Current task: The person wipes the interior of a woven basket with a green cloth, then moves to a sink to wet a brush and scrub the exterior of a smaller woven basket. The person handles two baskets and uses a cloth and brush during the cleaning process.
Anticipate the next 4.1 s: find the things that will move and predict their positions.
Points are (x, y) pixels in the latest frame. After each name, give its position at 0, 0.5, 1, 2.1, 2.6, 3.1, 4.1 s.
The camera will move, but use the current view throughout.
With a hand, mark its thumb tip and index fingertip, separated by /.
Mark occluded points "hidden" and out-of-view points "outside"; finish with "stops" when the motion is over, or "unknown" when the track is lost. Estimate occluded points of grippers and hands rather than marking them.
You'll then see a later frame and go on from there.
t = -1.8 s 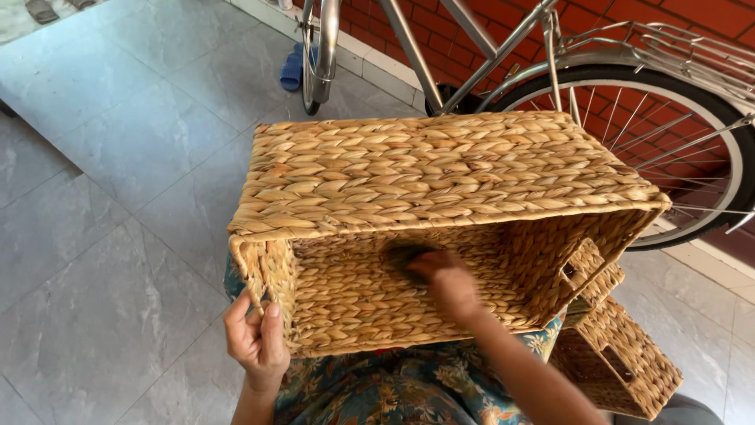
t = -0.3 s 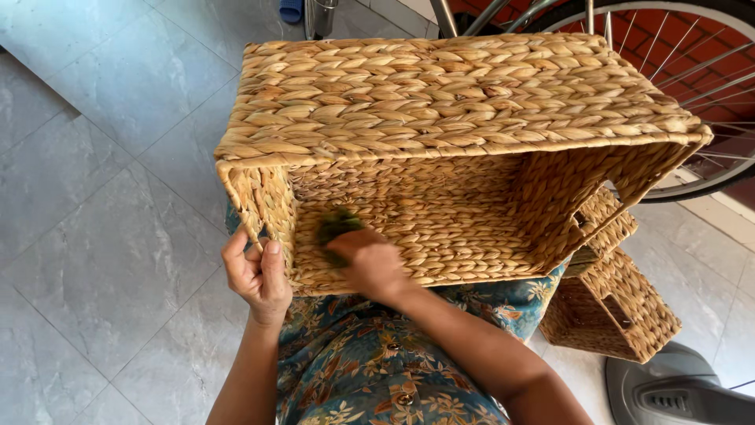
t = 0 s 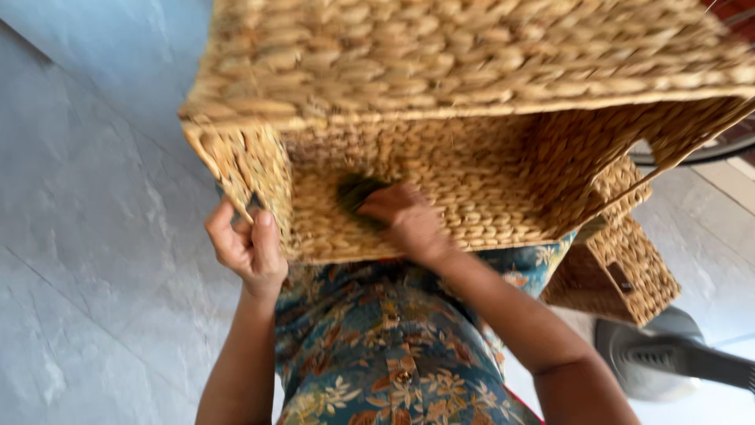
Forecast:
large rectangular woven basket: (436, 124) (396, 140) (412, 144) (400, 146) (409, 150) (404, 148) (401, 145)
green cloth: (360, 197) (423, 162) (438, 161) (499, 196) (367, 225) (423, 184) (326, 169)
right hand: (386, 228)/(363, 206) (413, 198)/(434, 201) (462, 190)/(437, 165) (504, 232)/(489, 208) (405, 255)/(378, 240) (418, 225)/(407, 195) (326, 213)/(305, 189)

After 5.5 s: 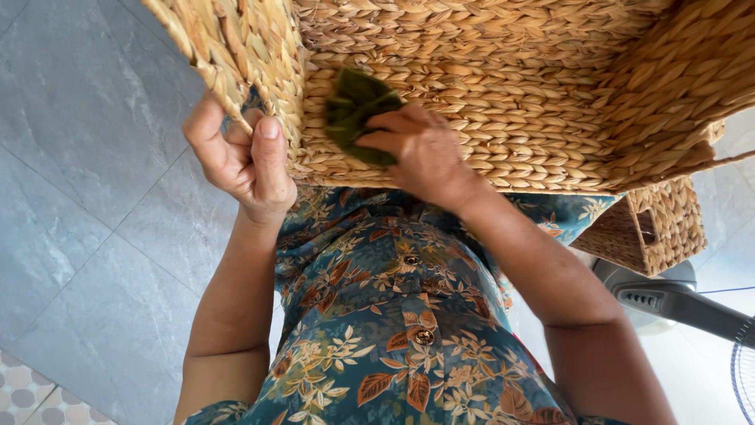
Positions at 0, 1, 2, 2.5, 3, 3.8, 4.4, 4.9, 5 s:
large rectangular woven basket: (454, 47) (453, 52) (460, 45) (465, 49) (458, 60) (450, 75) (452, 77) (456, 72) (460, 67)
green cloth: (357, 114) (339, 135) (500, 75) (521, 87) (458, 98) (546, 147) (496, 145) (497, 135) (542, 137)
left hand: (263, 123)/(220, 91) (262, 121)/(219, 92) (255, 120)/(211, 93) (246, 112)/(204, 93) (229, 124)/(146, 95) (218, 135)/(141, 116) (227, 135)/(137, 108) (236, 123)/(167, 99) (239, 122)/(170, 99)
right hand: (382, 164)/(363, 137) (374, 190)/(342, 168) (512, 106)/(506, 77) (550, 121)/(551, 81) (458, 140)/(448, 120) (553, 184)/(531, 173) (513, 192)/(496, 180) (499, 186)/(483, 168) (551, 178)/(537, 159)

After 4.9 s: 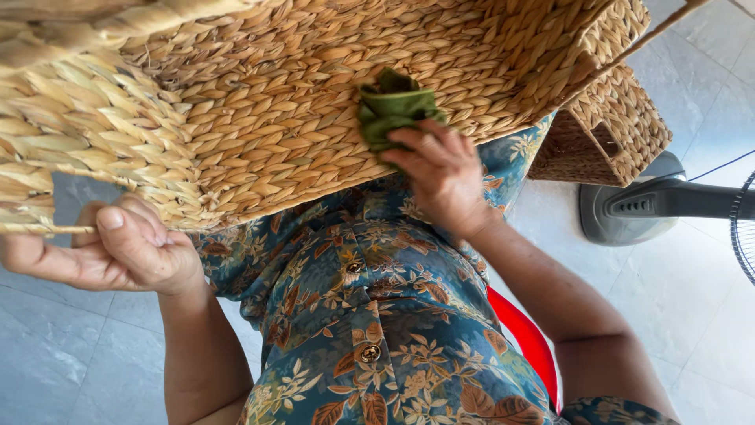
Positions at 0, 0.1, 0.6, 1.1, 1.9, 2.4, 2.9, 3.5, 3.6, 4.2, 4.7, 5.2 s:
large rectangular woven basket: (324, 65) (323, 59) (328, 49) (315, 31) (180, 3) (188, 22) (199, 44) (294, 82) (287, 74) (286, 61) (261, 40) (273, 56)
green cloth: (395, 112) (442, 98) (310, 93) (432, 55) (358, 132) (365, 163) (358, 150) (250, 150) (256, 147) (276, 148) (385, 85) (339, 125)
left hand: (103, 209)/(12, 216) (103, 208)/(10, 217) (101, 206)/(36, 210) (114, 198)/(40, 186) outside unknown
right hand: (418, 162)/(394, 151) (467, 136)/(444, 123) (342, 142)/(317, 135) (460, 101)/(440, 78) (398, 148)/(364, 128) (402, 159)/(373, 135) (395, 144)/(365, 120) (282, 199)/(242, 155) (297, 183)/(260, 152) (309, 186)/(286, 161) (412, 126)/(403, 95) (373, 142)/(358, 106)

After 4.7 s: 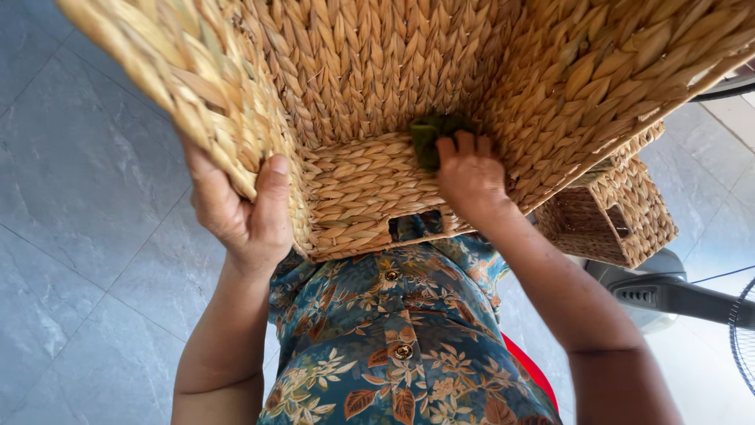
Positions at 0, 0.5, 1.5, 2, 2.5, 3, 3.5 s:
large rectangular woven basket: (383, 83) (386, 95) (383, 132) (389, 127) (394, 108) (392, 85) (390, 91)
green cloth: (436, 136) (392, 159) (381, 196) (410, 195) (387, 156) (383, 175) (434, 139)
left hand: (275, 164)/(190, 125) (275, 157)/(185, 122) (275, 162)/(180, 134) (272, 160)/(175, 132) (274, 158)/(174, 127) (275, 158)/(178, 116) (270, 154)/(172, 119)
right hand: (452, 174)/(450, 147) (417, 179)/(413, 147) (408, 217)/(387, 205) (446, 215)/(431, 198) (420, 173)/(400, 155) (405, 180)/(390, 152) (462, 152)/(453, 132)

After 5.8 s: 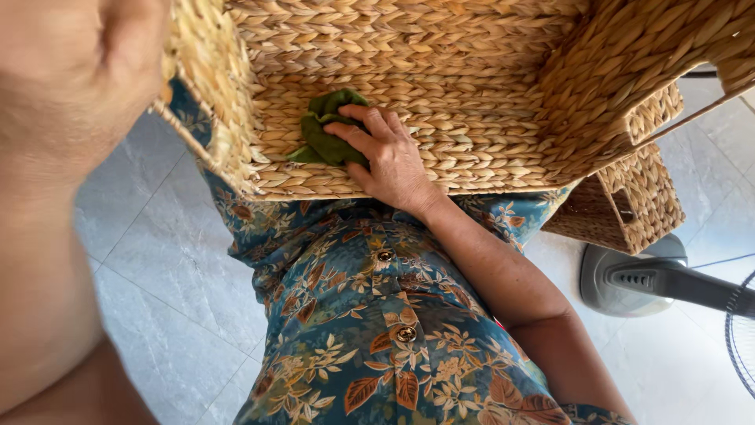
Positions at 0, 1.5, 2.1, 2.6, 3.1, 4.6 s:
large rectangular woven basket: (401, 59) (399, 43) (400, 58) (389, 63) (404, 73) (411, 63)
green cloth: (330, 128) (314, 114) (365, 102) (488, 75) (306, 136) (388, 111)
left hand: (148, 13)/outside (235, 139)/(234, 135) (242, 139)/(244, 139) (243, 133)/(246, 143) (242, 129)/(230, 124) (241, 123)/(226, 108)
right hand: (356, 164)/(331, 127) (349, 145)/(318, 116) (358, 149)/(340, 123) (501, 102)/(488, 68) (350, 181)/(318, 160) (378, 160)/(363, 142)

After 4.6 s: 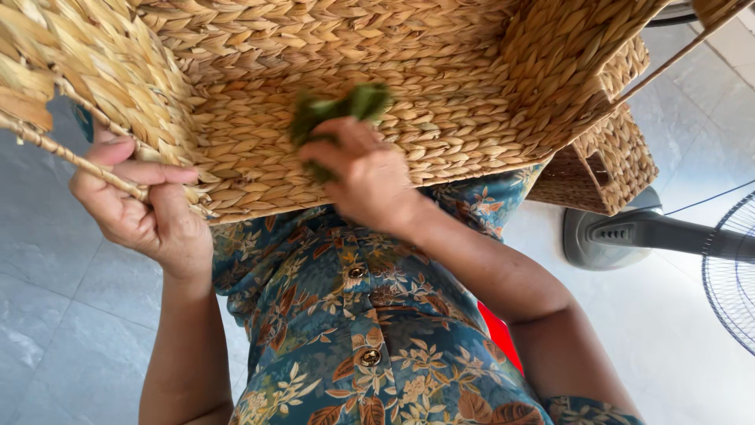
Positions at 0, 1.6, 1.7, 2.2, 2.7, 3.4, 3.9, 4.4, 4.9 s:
large rectangular woven basket: (348, 65) (341, 19) (340, 22) (337, 10) (339, 31) (338, 29) (342, 33) (342, 26) (356, 9)
green cloth: (335, 116) outside outside outside outside outside (304, 10) (426, 21) (233, 75)
left hand: (158, 161)/(133, 150) (168, 113)/(144, 80) (168, 114)/(144, 81) (167, 107)/(142, 75) (162, 107)/(143, 82) (163, 105)/(145, 73) (166, 111)/(147, 85) (169, 109)/(148, 81) (165, 111)/(137, 80)
right hand: (333, 171)/(312, 155) outside outside outside outside outside (351, 37)/(334, 15) (445, 82)/(444, 40) (291, 113)/(255, 99)

